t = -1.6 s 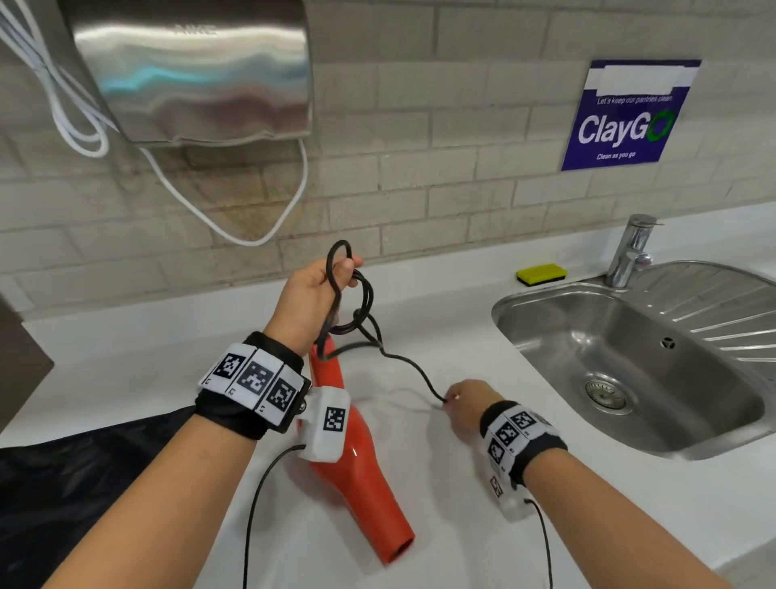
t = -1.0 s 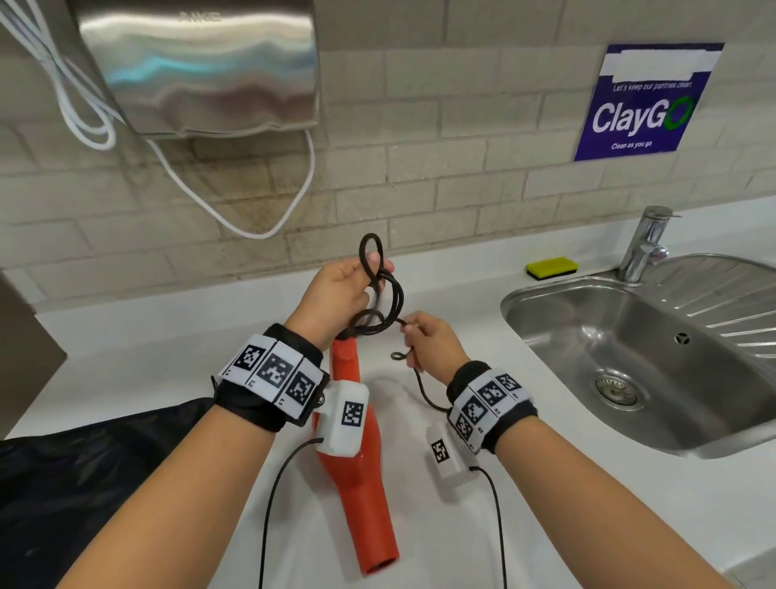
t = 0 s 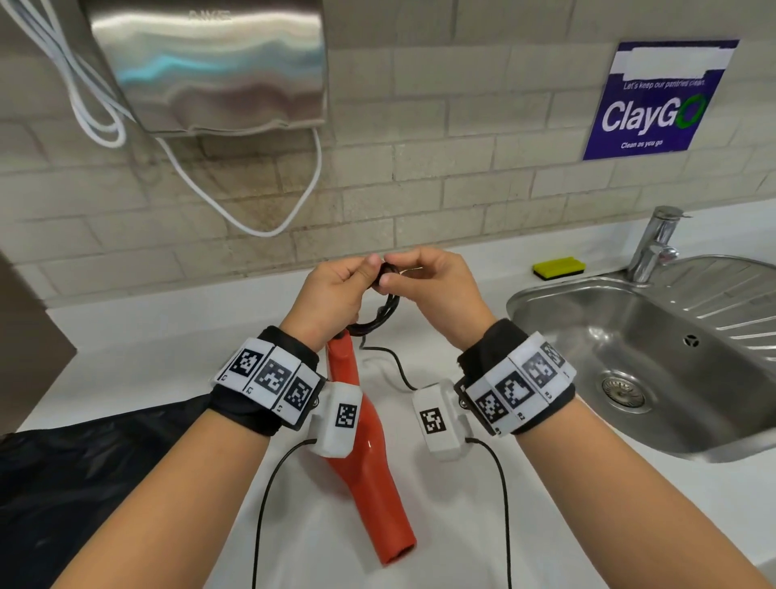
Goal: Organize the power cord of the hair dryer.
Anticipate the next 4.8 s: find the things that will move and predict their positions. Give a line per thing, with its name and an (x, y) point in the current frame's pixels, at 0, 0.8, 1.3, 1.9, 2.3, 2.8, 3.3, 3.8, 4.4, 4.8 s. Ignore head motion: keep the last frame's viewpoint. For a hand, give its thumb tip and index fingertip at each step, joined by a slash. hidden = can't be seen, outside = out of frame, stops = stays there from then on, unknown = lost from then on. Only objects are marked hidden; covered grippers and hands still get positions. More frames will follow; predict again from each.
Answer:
red hair dryer: (363, 455) (363, 459) (354, 454) (361, 453) (368, 457) (368, 458) (320, 458) (299, 468) (282, 470) (278, 474)
black power cord with plug: (380, 304) (382, 318) (364, 316) (375, 307) (378, 306) (376, 306) (327, 292) (317, 294) (303, 297) (301, 313)
left hand: (374, 250)/(394, 270) (391, 276)/(407, 273) (363, 274)/(377, 276) (379, 278)/(390, 275) (381, 279)/(387, 279) (380, 277)/(386, 280) (319, 261)/(326, 262) (301, 266)/(315, 260) (282, 271)/(297, 273) (273, 273)/(288, 291)
right hand: (381, 277)/(380, 264) (372, 299)/(368, 274) (406, 282)/(403, 304) (406, 264)/(396, 260) (485, 425)/(496, 409) (483, 431)/(487, 422) (366, 344)/(369, 337) (301, 307)/(319, 303) (292, 296)/(276, 274) (306, 346)/(300, 356)

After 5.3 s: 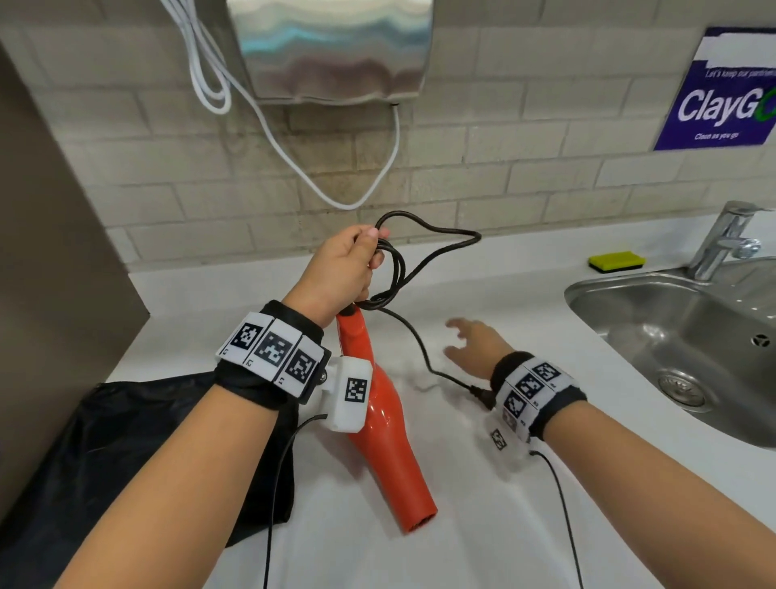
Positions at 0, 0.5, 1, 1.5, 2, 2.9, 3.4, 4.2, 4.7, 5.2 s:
red hair dryer: (381, 425) (384, 428) (388, 428) (387, 431) (383, 429) (380, 426) (382, 428) (387, 423) (386, 425) (396, 435)
black power cord with plug: (392, 270) (404, 269) (411, 264) (409, 268) (405, 282) (403, 284) (414, 281) (403, 271) (404, 269) (423, 265)
left hand: (369, 229)/(390, 236) (385, 224)/(404, 237) (395, 224)/(411, 236) (401, 225)/(419, 242) (395, 226)/(407, 247) (399, 240)/(422, 244) (418, 245)/(417, 266) (402, 235)/(406, 252) (395, 234)/(410, 246) (413, 243)/(426, 258)
right hand: (447, 347)/(445, 323) (449, 343)/(443, 351) (437, 252)/(423, 249) (402, 273)/(421, 248) (403, 242)/(404, 239) (429, 240)/(427, 263) (436, 222)/(431, 239) (456, 376)/(454, 383) (422, 274)/(434, 267) (414, 267)/(418, 245)

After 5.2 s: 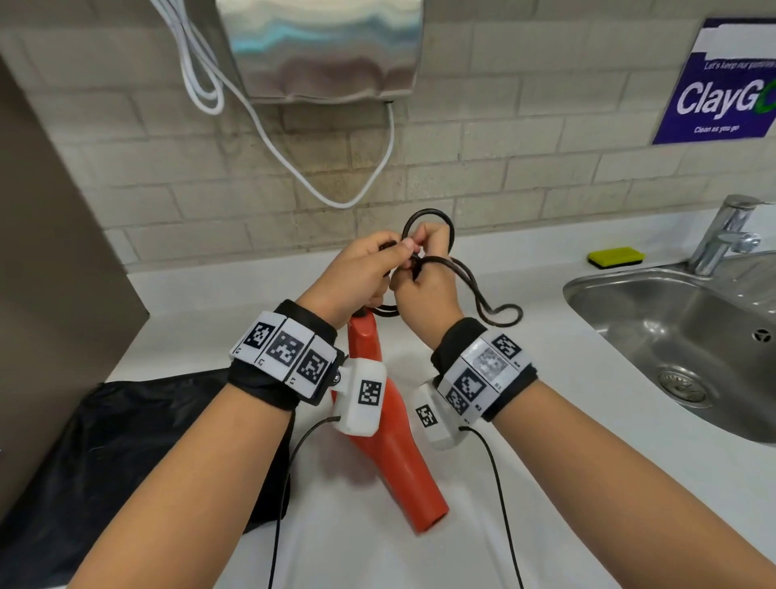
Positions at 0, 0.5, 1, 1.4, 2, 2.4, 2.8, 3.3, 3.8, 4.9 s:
red hair dryer: (388, 432) (379, 423) (388, 429) (381, 430) (387, 429) (381, 429) (377, 429) (386, 425) (374, 416) (373, 419)
black power cord with plug: (415, 262) (395, 279) (411, 274) (391, 281) (400, 281) (396, 290) (387, 287) (406, 289) (386, 267) (387, 277)
left hand: (404, 241)/(417, 256) (373, 229)/(392, 243) (396, 232)/(416, 238) (382, 235)/(401, 251) (394, 234)/(407, 253) (396, 240)/(398, 259) (379, 244)/(396, 252) (413, 262)/(420, 271) (380, 229)/(384, 246) (376, 236)/(387, 251)
right hand: (406, 265)/(408, 243) (446, 344)/(442, 357) (388, 315)/(368, 304) (463, 356)/(459, 359) (417, 229)/(412, 233) (378, 266)/(405, 251) (400, 261)/(408, 291) (420, 227)/(418, 245) (421, 287)/(413, 295) (437, 325)/(427, 326)

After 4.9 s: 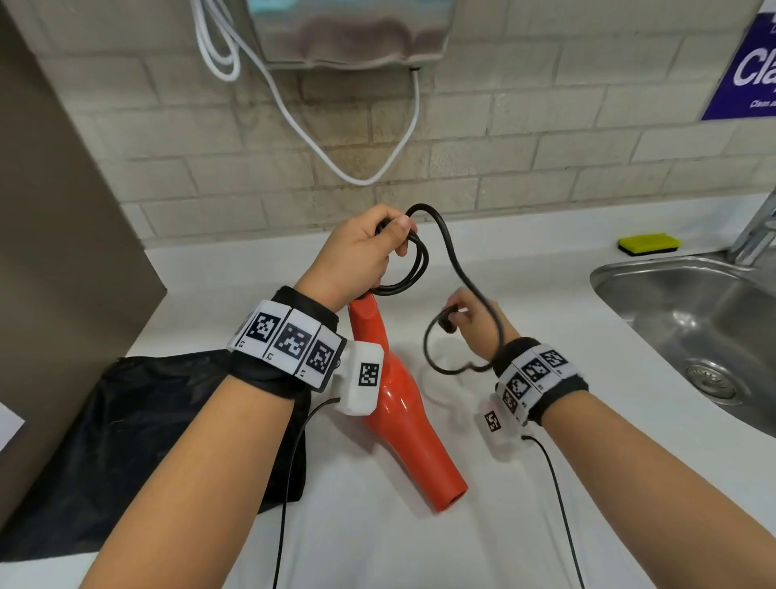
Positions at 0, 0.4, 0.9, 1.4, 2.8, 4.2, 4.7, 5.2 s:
red hair dryer: (394, 408) (402, 404) (414, 415) (403, 411) (412, 419) (405, 414) stops
black power cord with plug: (410, 260) (417, 247) (436, 251) (406, 251) (426, 262) (425, 268) (421, 263) (425, 259)
left hand: (402, 216)/(413, 232) (406, 210)/(415, 223) (439, 221)/(453, 220) (388, 209)/(405, 215) (423, 210)/(437, 225) (438, 244)/(450, 244) (421, 230)/(420, 249) (420, 224)/(427, 239)
right hand: (458, 312)/(448, 312) (463, 256)/(463, 246) (432, 249)/(445, 228) (475, 332)/(470, 336) (431, 225)/(436, 229) (453, 186)/(442, 210) (456, 332)/(454, 319) (483, 335)/(479, 344)

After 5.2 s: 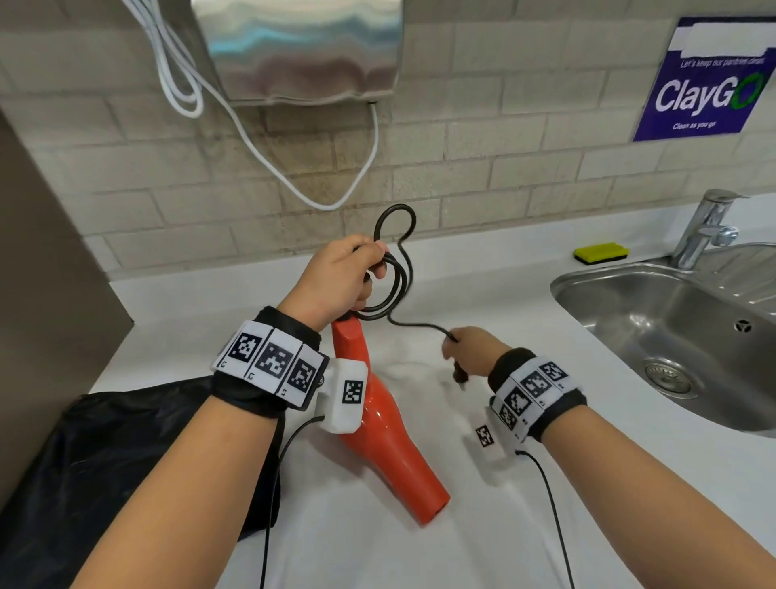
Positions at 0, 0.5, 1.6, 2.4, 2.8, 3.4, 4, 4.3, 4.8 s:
black power cord with plug: (388, 277) (385, 268) (380, 273) (386, 273) (390, 272) (393, 287) (380, 287) (373, 289) (371, 288)
left hand: (379, 245)/(386, 258) (374, 237)/(377, 253) (371, 230)/(377, 256) (375, 229)/(386, 245) (387, 232)/(398, 240) (392, 238)/(401, 254) (386, 251)/(389, 256) (375, 241)/(385, 256) (386, 253)/(388, 256)
right hand: (450, 347)/(448, 356) (424, 260)/(419, 262) (376, 291)/(372, 292) (409, 273)/(397, 266) (390, 274)/(403, 253) (393, 264)/(411, 251) (387, 315)/(373, 324) (388, 315)/(382, 307) (381, 296)/(374, 292)

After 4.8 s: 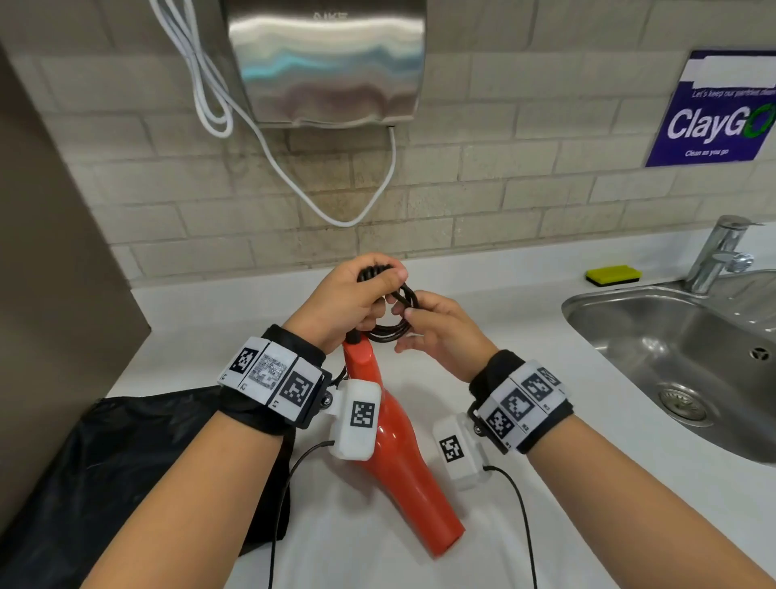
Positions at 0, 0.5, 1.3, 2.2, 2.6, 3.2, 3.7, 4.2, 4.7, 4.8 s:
black power cord with plug: (388, 305) (388, 308) (399, 305) (397, 310) (410, 312) (400, 303) (405, 298) (405, 295) (418, 297) (418, 305)
left hand: (404, 271)/(405, 274) (393, 262)/(400, 275) (416, 282)/(417, 280) (403, 283)/(413, 280) (429, 287)/(422, 305) (406, 271)/(412, 276) (410, 264)/(413, 275) (412, 258)/(416, 269) (421, 268)/(434, 270) (417, 260)/(429, 283)
right hand: (397, 312)/(390, 309) (407, 317)/(392, 295) (409, 300)/(406, 298) (448, 271)/(449, 282) (435, 231)/(435, 242) (437, 399)/(423, 384) (478, 274)/(477, 276) (413, 314)/(418, 311) (406, 302)/(412, 272) (409, 327)/(409, 308)

